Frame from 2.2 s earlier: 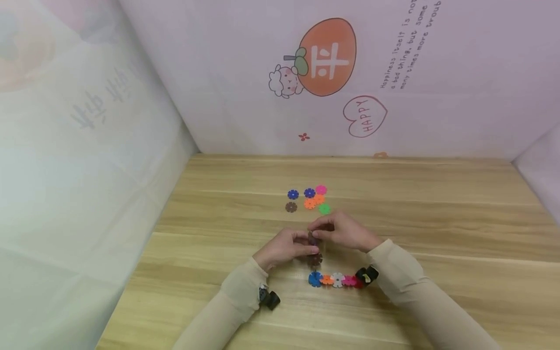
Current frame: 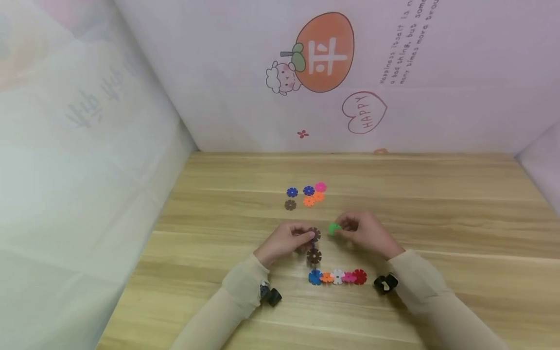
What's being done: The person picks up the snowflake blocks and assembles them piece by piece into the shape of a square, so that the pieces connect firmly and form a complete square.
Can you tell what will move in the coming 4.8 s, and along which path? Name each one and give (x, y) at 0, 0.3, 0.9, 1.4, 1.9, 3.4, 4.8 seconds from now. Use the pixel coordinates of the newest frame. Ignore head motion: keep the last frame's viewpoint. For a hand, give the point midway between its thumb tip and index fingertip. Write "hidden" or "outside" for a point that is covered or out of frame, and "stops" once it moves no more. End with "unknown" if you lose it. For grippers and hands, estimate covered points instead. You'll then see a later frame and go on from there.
green snowflake block: (333, 228) (329, 234) (326, 238) (324, 241) stops
orange snowflake block: (318, 196) (318, 196) (318, 196) (318, 196) (318, 196) (318, 196) (341, 236)
left hand: (321, 237) (321, 238) (322, 241) (321, 243) (321, 244) (328, 240) (330, 245)
right hand: (339, 232) (336, 239) (333, 244) (331, 245) (331, 245) (337, 210) (345, 236)

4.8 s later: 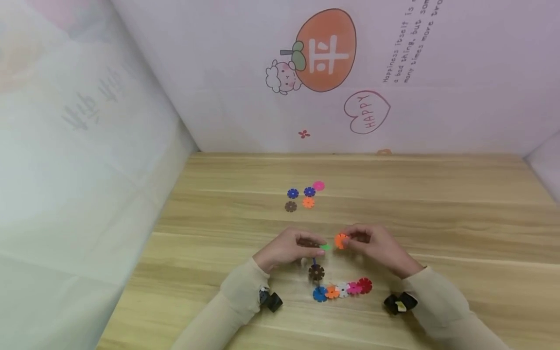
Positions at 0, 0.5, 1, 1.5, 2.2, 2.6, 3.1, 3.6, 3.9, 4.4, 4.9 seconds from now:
green snowflake block: (326, 247) (325, 247) (325, 249) (321, 251) (316, 254) (312, 253) (310, 251) (311, 249) stops
orange snowflake block: (341, 240) (336, 246) (333, 247) (331, 249) (326, 249) (323, 247) stops
orange snowflake block: (309, 203) (309, 203) (309, 203) (309, 203) (309, 203) (309, 203) (308, 203) (328, 215) (332, 227) (334, 236) (332, 241)
right hand: (346, 240) (341, 246) (339, 247) (336, 247) (335, 215) (320, 207) (316, 203) (334, 216) (338, 229) (341, 240) (338, 243)

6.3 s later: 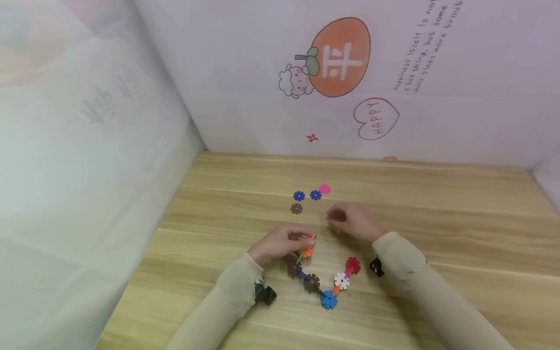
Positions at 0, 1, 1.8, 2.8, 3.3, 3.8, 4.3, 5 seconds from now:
green snowflake block: (299, 260) (297, 260) (300, 263) (301, 265) (303, 269) (300, 271) (295, 273) (296, 274)
orange snowflake block: (306, 252) (304, 252) (305, 253) (306, 256) (308, 259) (302, 260) (296, 260) (296, 261)
orange snowflake block: (312, 239) (310, 239) (309, 240) (312, 245) (311, 249) (305, 250) (297, 250) (298, 250)
pink snowflake block: (325, 190) (326, 192) (330, 224) (317, 236) (313, 239) (306, 239) (297, 239) (298, 239)
left hand: (321, 241) (317, 242) (318, 241) (321, 246) (322, 249) (314, 241) (305, 240) (305, 240)
right hand: (334, 220) (328, 193) (334, 222) (322, 233) (318, 236) (312, 234) (309, 216) (302, 210)

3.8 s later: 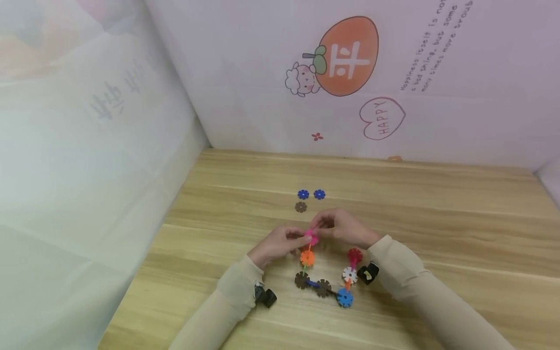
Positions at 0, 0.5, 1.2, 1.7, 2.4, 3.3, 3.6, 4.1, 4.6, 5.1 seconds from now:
brown snowflake block: (301, 207) (301, 207) (299, 206) (304, 213) (324, 233) (322, 242) stops
right hand: (317, 233) (314, 214) (306, 209) (310, 214) (331, 237) (328, 247) (327, 248) (326, 247) (334, 227) (332, 200)

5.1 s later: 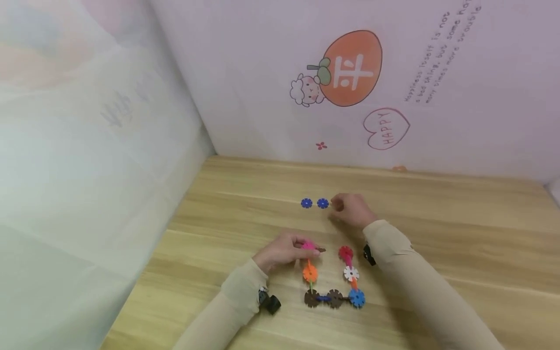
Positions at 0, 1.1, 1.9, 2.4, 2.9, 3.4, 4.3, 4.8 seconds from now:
pink snowflake block: (309, 247) (307, 246) (308, 247) (307, 247) (303, 248) (300, 248) (302, 254) (300, 254)
dark blue snowflake block: (323, 203) (329, 216) (331, 249) (326, 251) (322, 249) stops
dark blue snowflake block: (306, 202) (306, 202) (306, 202) (306, 202) (306, 202) (306, 202) (328, 211) (338, 232)
right hand: (335, 208) (336, 218) (338, 250) (332, 251) (333, 215) (319, 202) (331, 214) (343, 233)

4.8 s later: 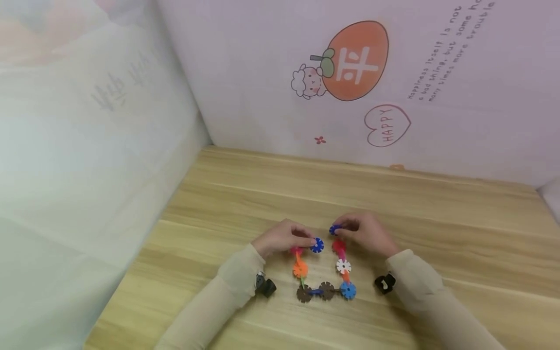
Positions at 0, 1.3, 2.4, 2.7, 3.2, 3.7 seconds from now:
dark blue snowflake block: (335, 229) (328, 251) (325, 246) (328, 248) (329, 249) (333, 246)
right hand: (339, 231) (332, 253) (340, 245) (344, 243) (342, 246) (345, 241)

